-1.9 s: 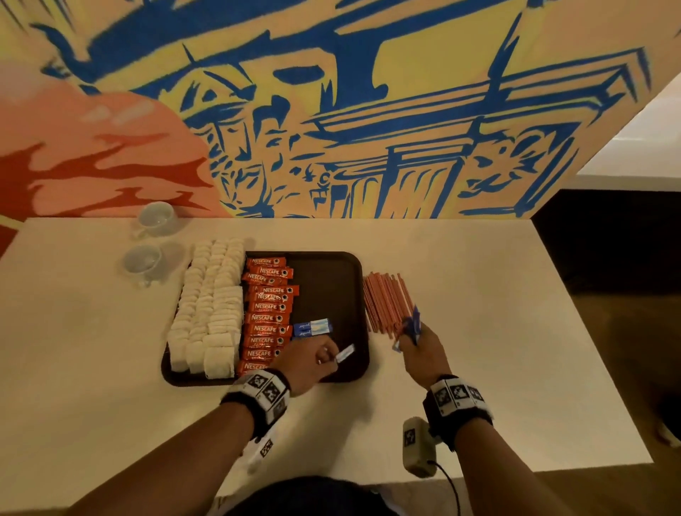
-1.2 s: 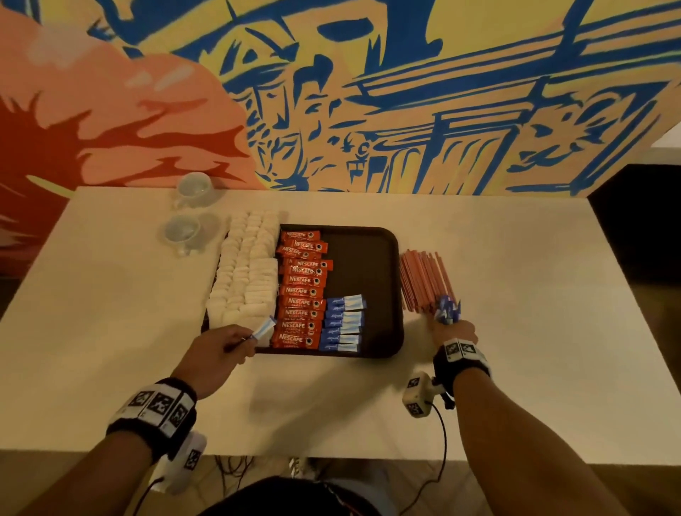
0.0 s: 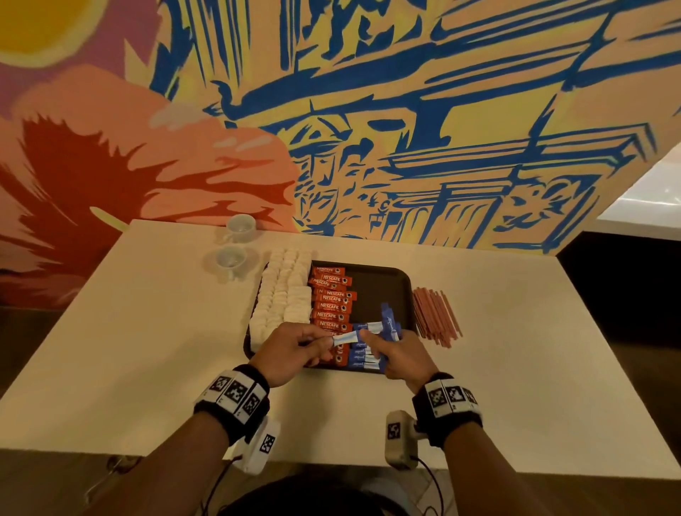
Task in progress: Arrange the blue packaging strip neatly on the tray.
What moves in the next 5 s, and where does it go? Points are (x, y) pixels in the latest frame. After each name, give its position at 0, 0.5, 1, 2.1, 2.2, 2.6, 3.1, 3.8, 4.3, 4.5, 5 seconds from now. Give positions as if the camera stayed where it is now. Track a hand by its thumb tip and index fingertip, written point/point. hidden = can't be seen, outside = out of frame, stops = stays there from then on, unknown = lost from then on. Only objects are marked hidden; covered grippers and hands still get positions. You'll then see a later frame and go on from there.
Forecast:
bunch of blue sachets: (389, 322) (399, 319) (416, 303) (391, 320) (396, 314) (409, 277) (395, 251) (417, 250) (434, 270) (435, 290) (431, 301)
blue and white sachet: (347, 337) (367, 332) (382, 311) (371, 318) stops
blue and white sachet: hidden hidden hidden hidden hidden hidden (358, 273) (360, 262) (387, 289) (391, 312) (363, 303)
left hand: (329, 342)/(333, 339) (356, 333)/(359, 334) (375, 313)/(375, 305) (362, 315)/(365, 313) (362, 313)/(366, 310) (396, 292)/(393, 296) (347, 282)/(351, 276) (341, 261)/(345, 252) (383, 295)/(388, 278) (387, 312)/(389, 300) (359, 303)/(358, 302)
right hand: (364, 334)/(377, 348) (372, 331)/(389, 342) (394, 312)/(395, 316) (387, 336)/(385, 332) (388, 327)/(388, 324) (393, 283)/(391, 287) (367, 252)/(370, 270) (383, 260)/(386, 257) (406, 283)/(407, 283) (411, 303)/(411, 306) (413, 299)/(417, 309)

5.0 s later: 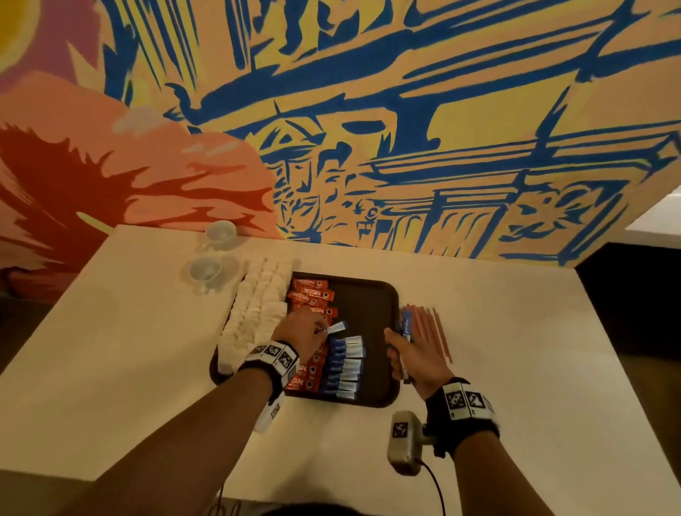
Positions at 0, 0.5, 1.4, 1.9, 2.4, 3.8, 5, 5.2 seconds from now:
bunch of blue sachets: (405, 333) (401, 330) (383, 321) (389, 345) (415, 339) (403, 305) (393, 320) (389, 314)
blue and white sachet: (333, 329) (349, 333) hidden hidden hidden hidden hidden hidden
blue and white sachet: hidden hidden hidden (355, 364) (348, 354) (355, 312) (351, 320) hidden
left hand: (328, 328)/(328, 326) (340, 328)/(343, 326) (350, 331)/(353, 318) (349, 378)/(351, 365) (336, 380)/(333, 370) (346, 314)/(346, 305) (349, 308)/(352, 304) (361, 309)/(366, 301)
right hand: (384, 331)/(388, 342) (388, 323)/(381, 337) (364, 327)/(355, 329) (366, 352)/(360, 356) (392, 338)/(388, 344) (386, 306)/(391, 318) (380, 325)/(376, 333) (375, 318)/(373, 332)

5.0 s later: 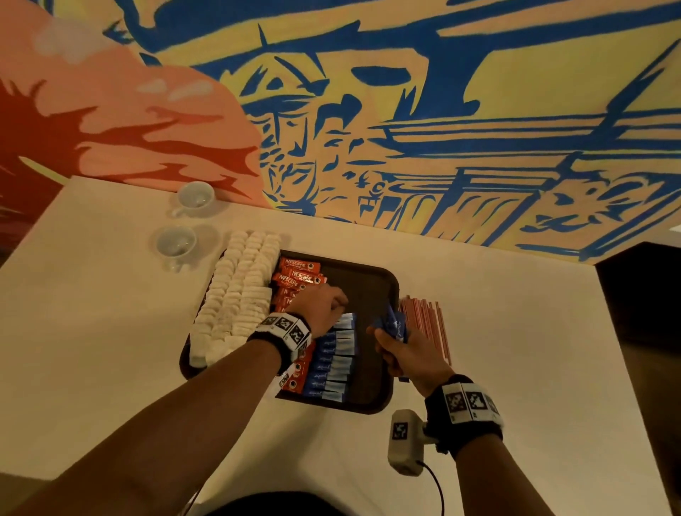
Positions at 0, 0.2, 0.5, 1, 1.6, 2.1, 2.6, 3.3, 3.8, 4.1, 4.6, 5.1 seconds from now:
bunch of blue sachets: (393, 325) (390, 321) (381, 333) (421, 353) (426, 368) (408, 353) (414, 323) (396, 311) (393, 315) (392, 315) (385, 317) (373, 358)
blue and white sachet: hidden hidden hidden (368, 373) (364, 394) (347, 369) (345, 315) (347, 307) (350, 307) (347, 310) stops
left hand: (343, 303)/(347, 298) (357, 315)/(363, 304) (354, 328)/(358, 325) (344, 373)/(350, 364) (335, 388)/(344, 373) (334, 372)/(345, 356) (336, 317)/(343, 299) (339, 305)/(339, 301) (344, 304)/(343, 299) (341, 304)/(342, 296) (353, 297)/(361, 285) (336, 350)/(339, 342)
right hand: (378, 330)/(372, 337) (373, 326)/(369, 339) (360, 336)/(362, 363) (390, 360)/(380, 364) (390, 380)/(387, 372) (369, 367)/(372, 371) (391, 312)/(378, 330) (382, 312)/(370, 321) (379, 315)/(368, 324) (374, 319)/(364, 324) (370, 321)/(355, 331) (343, 364)/(356, 388)

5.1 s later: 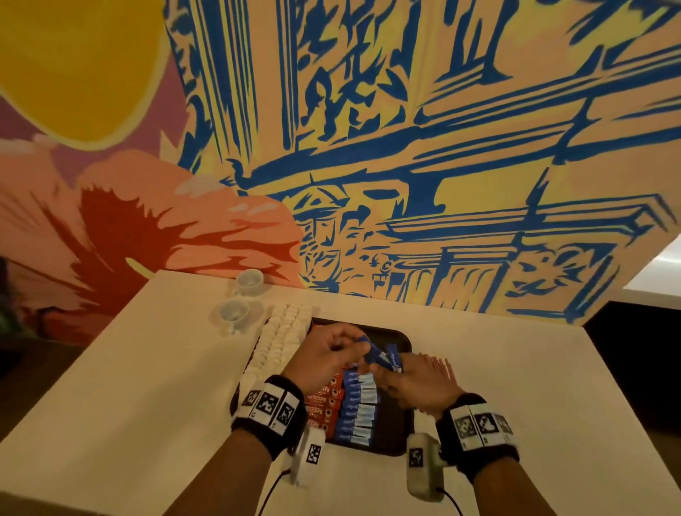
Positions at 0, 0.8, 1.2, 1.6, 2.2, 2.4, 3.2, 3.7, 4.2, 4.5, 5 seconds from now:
bunch of blue sachets: (389, 359) (416, 341) (411, 331) (420, 332) (405, 353) (402, 357) (392, 338) (402, 348) (427, 359) (435, 356) (402, 349)
blue and white sachet: (373, 350) (370, 353) (366, 340) (370, 316) (372, 351) (369, 356) (362, 343) hidden hidden hidden hidden
blue and white sachet: hidden hidden hidden hidden hidden hidden hidden (366, 342) (386, 370) (379, 366) (365, 357)
left hand: (364, 346)/(366, 344) (352, 355)/(355, 342) (365, 347)/(368, 331) (361, 319)/(360, 313) (367, 346)/(365, 347) (364, 350)/(363, 351) (361, 320)/(368, 326) (366, 341)/(370, 340) (374, 374)/(379, 368) (351, 356)/(357, 346) (364, 357)/(371, 347)
right hand: (369, 364)/(379, 381) (387, 343)/(392, 359) (386, 329)/(391, 344) (406, 331)/(404, 337) (396, 352)/(389, 357) (393, 355)/(385, 363) (374, 337)/(392, 360) (374, 352)/(380, 359) (400, 359)/(398, 368) (407, 361)/(402, 369) (382, 350)/(382, 367)

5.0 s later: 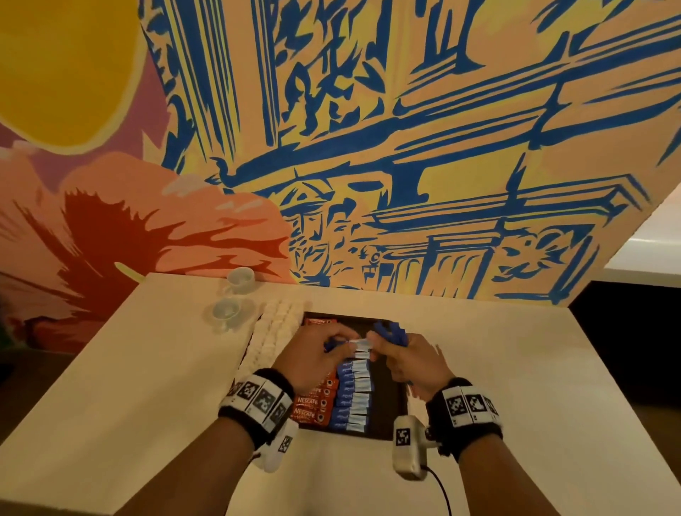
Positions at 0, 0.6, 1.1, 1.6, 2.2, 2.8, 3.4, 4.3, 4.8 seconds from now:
bunch of blue sachets: (390, 334) (375, 326) (401, 310) (402, 316) (387, 325) (384, 329) (382, 332) (380, 302) (392, 303)
blue and white sachet: (354, 344) (348, 323) (343, 308) (340, 301) (357, 319) (362, 332) (360, 337) hidden hidden
blue and white sachet: hidden hidden (363, 319) (370, 325) (357, 337) (363, 341) (361, 347) hidden hidden
left hand: (353, 344)/(359, 334) (358, 314)/(358, 332) (346, 312)/(349, 318) (337, 308)/(333, 299) (353, 320)/(352, 320) (355, 326)/(359, 329) (351, 332)/(356, 335) (366, 293)/(369, 287) (361, 300)/(367, 302)
right hand: (370, 336)/(372, 353) (370, 328)/(356, 316) (375, 315)/(372, 318) (383, 326)/(382, 322) (369, 336)/(370, 334) (371, 340)/(373, 339) (371, 344)/(376, 345) (366, 301)/(359, 316) (380, 282)/(368, 313)

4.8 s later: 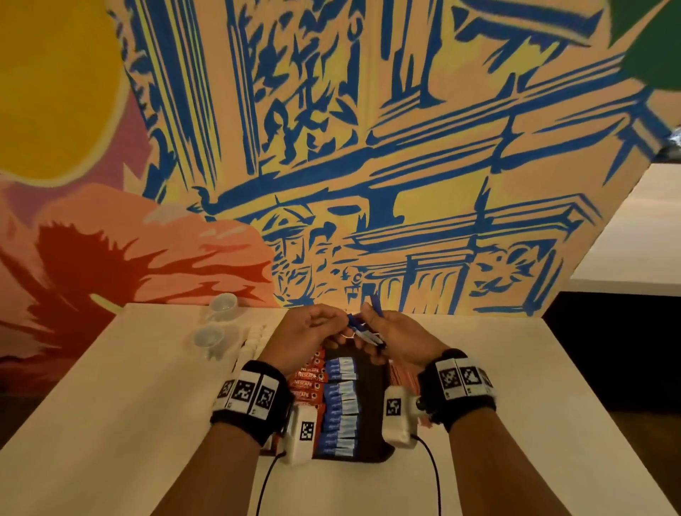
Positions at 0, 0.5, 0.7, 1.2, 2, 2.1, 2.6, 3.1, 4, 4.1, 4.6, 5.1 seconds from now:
bunch of blue sachets: (372, 321) (384, 337) (397, 329) (397, 311) (373, 296) (381, 299) (384, 328) (368, 333) (353, 341) (354, 340) (349, 331) (345, 337)
blue and white sachet: (359, 325) (370, 354) (367, 344) (346, 322) (338, 310) (339, 312) (342, 320) (332, 338) (340, 345) (340, 344) hidden hidden
blue and white sachet: hidden hidden hidden (362, 334) (348, 328) (353, 324) (360, 337) (350, 345) (342, 354) (342, 353) (341, 347) (341, 347)
left hand: (342, 320)/(348, 322) (349, 342)/(356, 344) (349, 339)/(350, 339) (326, 321)/(326, 313) (323, 313)/(326, 308) (322, 317)/(327, 312) (327, 326)/(330, 325) (317, 342)/(323, 342) (328, 339)/(331, 338) (327, 338)/(331, 337) (344, 324)/(345, 328) (332, 336)/(334, 334)
right hand: (360, 302)/(350, 333) (368, 332)/(367, 359) (383, 323)/(373, 347) (379, 309)/(369, 324) (354, 298)/(351, 311) (362, 300)/(358, 314) (369, 330)/(363, 340) (360, 342)/(357, 346) (352, 347)/(356, 348) (352, 347)/(356, 347) (344, 335)/(347, 333) (354, 338)/(352, 336)

